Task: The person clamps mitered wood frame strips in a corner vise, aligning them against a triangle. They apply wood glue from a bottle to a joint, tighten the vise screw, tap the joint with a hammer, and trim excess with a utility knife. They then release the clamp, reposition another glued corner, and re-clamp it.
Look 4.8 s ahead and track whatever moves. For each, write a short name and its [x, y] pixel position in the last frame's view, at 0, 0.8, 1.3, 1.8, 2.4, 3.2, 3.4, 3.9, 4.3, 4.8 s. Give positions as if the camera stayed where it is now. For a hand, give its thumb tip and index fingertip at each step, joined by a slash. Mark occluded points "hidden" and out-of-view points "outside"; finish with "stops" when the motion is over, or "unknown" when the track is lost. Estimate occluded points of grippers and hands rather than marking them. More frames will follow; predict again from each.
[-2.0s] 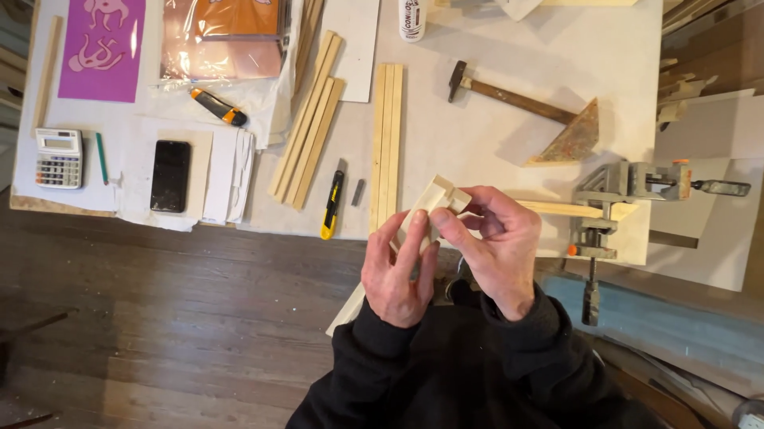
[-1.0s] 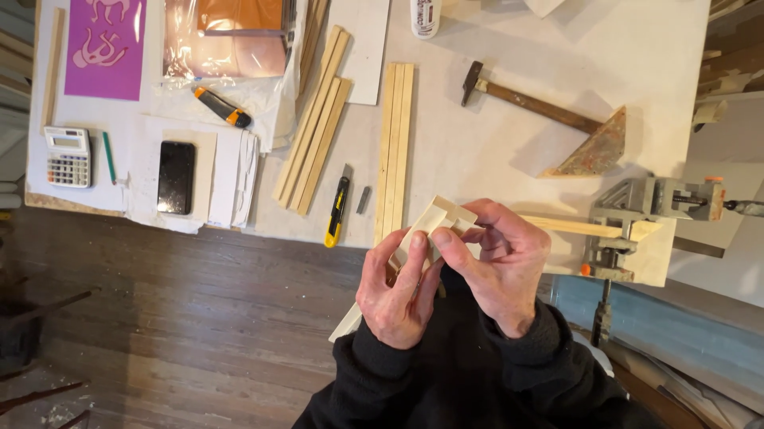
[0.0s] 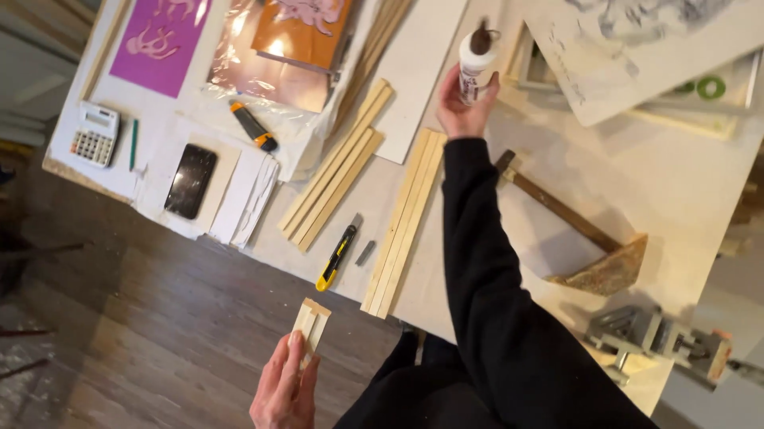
pale mitered wood frame strip: [286, 375] [284, 408] [279, 419] [285, 419] [286, 410] [287, 413] [291, 411] [279, 417] [281, 423] [291, 398]
white glue bottle with brown nozzle: [475, 67] [713, 286] [654, 301] [576, 288] [568, 286] [567, 281] [567, 255] [496, 104] [469, 81] [467, 125]
left hand: [316, 359]/[299, 334] [337, 358]/[321, 332] [342, 389]/[332, 362] [359, 407]/[357, 379] [358, 395]/[364, 372] [355, 399]/[370, 376] [363, 399]/[371, 374] [344, 387]/[339, 353] [345, 382]/[338, 347] [355, 393]/[352, 351]
right hand: [497, 75]/[467, 70] [490, 273]/[542, 240] [757, 360]/[689, 274] [609, 339]/[551, 276] [575, 333]/[547, 264] [560, 331]/[548, 259] [566, 295]/[551, 225] [478, 125]/[477, 92] [464, 107]/[458, 99] [427, 330]/[391, 316]

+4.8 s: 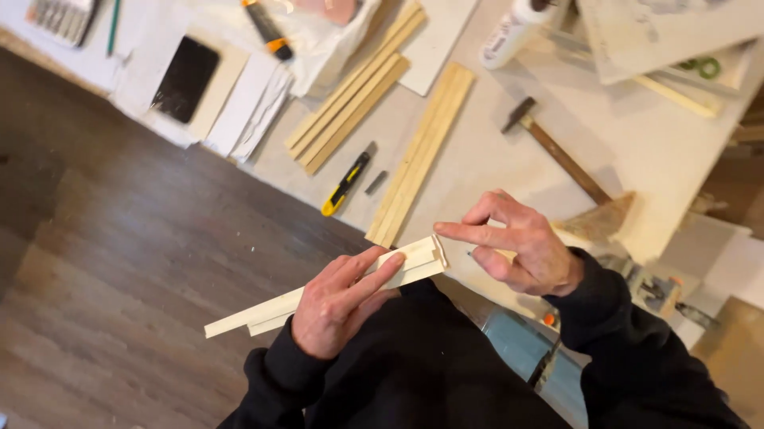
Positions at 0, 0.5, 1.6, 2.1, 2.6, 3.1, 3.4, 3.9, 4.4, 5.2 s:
pale mitered wood frame strip: [327, 294] [341, 310] [343, 328] [341, 324] [340, 325] [342, 324] [343, 325] [351, 326] [356, 330] [367, 337]
left hand: [389, 299]/[397, 255] [397, 329]/[418, 290] [397, 355]/[425, 322] [395, 353]/[423, 317] [405, 350]/[431, 316] [409, 344]/[439, 313] [410, 346]/[438, 314] [412, 352]/[442, 320] [413, 354]/[443, 321] [417, 367]/[451, 334]
right hand: [478, 242]/[445, 223] [504, 312]/[470, 286] [518, 347]/[487, 314] [523, 376]/[484, 367] [519, 391]/[500, 346] [492, 419]/[476, 343] [508, 422]/[489, 342] outside/[506, 349] outside/[513, 368] outside/[515, 338]

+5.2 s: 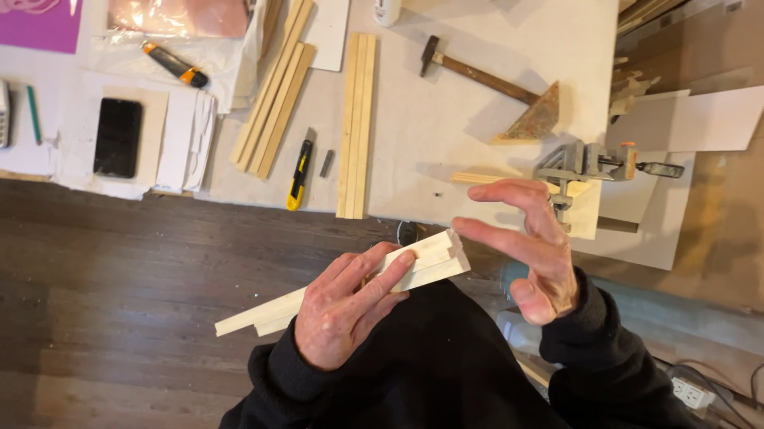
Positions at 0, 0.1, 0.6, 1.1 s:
left hand: [402, 299]/[407, 250] [402, 298]/[407, 250] [402, 296]/[407, 248] [381, 289]/[383, 248]
right hand: [514, 287]/[461, 226] [514, 286]/[462, 225] [534, 301]/[474, 245] [460, 264]/[438, 253]

